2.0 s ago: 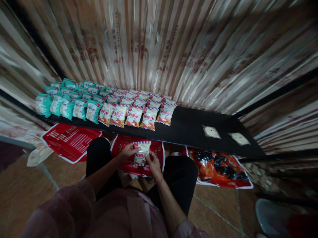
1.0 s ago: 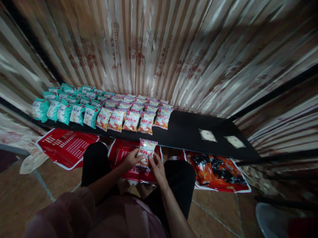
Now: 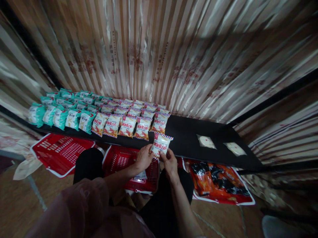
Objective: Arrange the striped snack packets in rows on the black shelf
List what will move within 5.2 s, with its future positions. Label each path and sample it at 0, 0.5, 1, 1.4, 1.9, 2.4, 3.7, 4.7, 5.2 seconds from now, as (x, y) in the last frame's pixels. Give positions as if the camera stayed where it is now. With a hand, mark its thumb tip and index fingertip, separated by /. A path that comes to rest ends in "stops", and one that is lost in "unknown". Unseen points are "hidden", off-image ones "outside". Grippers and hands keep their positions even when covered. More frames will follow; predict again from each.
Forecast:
striped snack packet: (160, 145) (165, 134) (161, 129) stops
striped snack packet: (141, 177) (141, 177) (141, 177) (141, 177) (141, 177) (141, 177) hidden hidden (139, 166)
left hand: (153, 153)/(154, 146) (158, 151)/(158, 139) (157, 148)/(157, 136) (157, 148)/(156, 137) (157, 148)/(156, 137) (155, 149)/(157, 140) unknown
right hand: (161, 152)/(163, 146) (165, 140)/(168, 135) (161, 135)/(164, 130) (160, 135)/(162, 130) (159, 135)/(163, 130) (163, 140)/(166, 138) unknown

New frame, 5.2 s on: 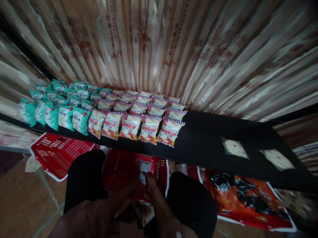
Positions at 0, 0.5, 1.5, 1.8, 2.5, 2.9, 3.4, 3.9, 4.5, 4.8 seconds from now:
striped snack packet: (144, 171) (144, 170) (141, 173) (139, 176) (134, 181) (135, 182) (139, 178) (141, 181) (148, 177) (149, 177)
left hand: (143, 179)/(146, 178) (139, 181)/(141, 169) (133, 182)/(138, 171) (132, 182)/(137, 172) (133, 180)/(137, 173) (138, 176)/(135, 174) (137, 171)/(138, 163) (141, 175)/(142, 169) (147, 187)/(147, 173) (147, 186)/(147, 174)
right hand: (143, 172)/(143, 173) (142, 173)/(143, 171) (137, 174)/(141, 174) (141, 177)/(147, 167) (135, 185)/(135, 172) (137, 182)/(137, 175) (143, 182)/(142, 175) (147, 182)/(145, 175) (152, 182)/(150, 176) (154, 181)/(151, 174)

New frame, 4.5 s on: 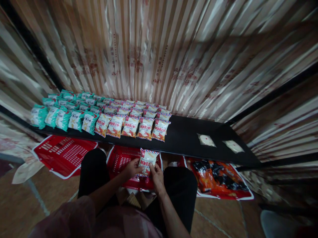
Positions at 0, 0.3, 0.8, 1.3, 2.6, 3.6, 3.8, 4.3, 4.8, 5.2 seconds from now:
striped snack packet: (147, 162) (148, 161) (148, 155) (147, 142) (147, 135) (153, 137) (159, 137) (163, 136) (165, 134) (164, 133)
left hand: (147, 169)/(145, 162) (147, 167)/(146, 162) (146, 161)/(146, 156) (142, 148)/(143, 142) (143, 140)/(143, 134) (147, 141)/(147, 136) (153, 141)/(152, 136) (157, 143)/(155, 133) (160, 140)/(157, 132) (159, 139)/(157, 131)
right hand: (150, 164)/(148, 163) (152, 163)/(149, 161) (148, 160)/(150, 155) (148, 147)/(150, 141) (148, 139)/(150, 134) (152, 141)/(154, 137) (158, 142)/(161, 138) (163, 141)/(166, 136) (164, 138)/(167, 134) (164, 137)/(167, 133)

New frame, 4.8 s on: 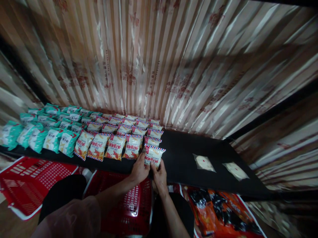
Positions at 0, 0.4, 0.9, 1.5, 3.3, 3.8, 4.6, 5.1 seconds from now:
left hand: (147, 165)/(146, 153) (146, 162)/(146, 151) (143, 179)/(144, 163) (140, 173)/(144, 162) (133, 153)/(127, 142) (132, 155)/(127, 145) (132, 173)/(135, 164) (132, 172)/(135, 163)
right hand: (152, 162)/(156, 155) (152, 161)/(156, 154) (152, 162)/(155, 156) (152, 161)/(155, 155) (150, 159)/(152, 155) (149, 159)/(156, 155) (137, 144)/(134, 140) (132, 140)/(131, 140)

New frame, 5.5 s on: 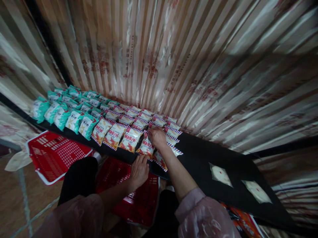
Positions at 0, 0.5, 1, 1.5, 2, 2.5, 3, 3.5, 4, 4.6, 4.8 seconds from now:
striped snack packet: (169, 155) (169, 155) (169, 155) (169, 155) (169, 155) (169, 155) (169, 155) (169, 155) (166, 154) (162, 151) (162, 151)
left hand: (146, 164)/(149, 157) (144, 163)/(148, 155) (141, 164)/(146, 157) (122, 151)/(128, 146) (128, 151)/(135, 145) (137, 145)/(137, 144) (137, 144)/(136, 146) (134, 145)/(139, 145) (136, 155)/(143, 154) (139, 156)/(146, 154) (140, 157)/(147, 154)
right hand: (149, 133)/(148, 134) (148, 132)/(147, 133) (145, 149)/(141, 142) (142, 163)/(136, 154) (142, 163)/(136, 153) (144, 161)/(140, 152) (144, 158)/(143, 150) (145, 161)/(143, 153) (166, 164)/(176, 160) (162, 160)/(169, 155) (162, 160)/(171, 156)

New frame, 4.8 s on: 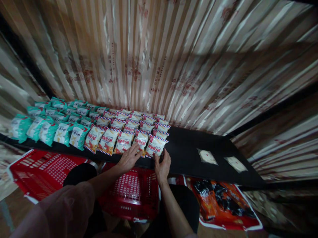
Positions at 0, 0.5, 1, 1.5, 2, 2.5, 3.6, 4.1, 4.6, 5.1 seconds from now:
left hand: (137, 156)/(142, 152) (140, 165)/(146, 158) (137, 171)/(142, 162) (118, 167)/(123, 157) (113, 167)/(118, 153) (83, 152)/(87, 141) (63, 157)/(75, 147) (63, 158)/(73, 148) (61, 152)/(70, 145) (16, 152)/(32, 140)
right hand: (157, 155)/(165, 149) (159, 154)/(165, 147) (146, 165)/(147, 156) (133, 162)/(132, 153) (127, 163)/(127, 154) (100, 164)/(102, 153) outside/(52, 224) outside outside/(27, 237) (37, 179)/(49, 167)

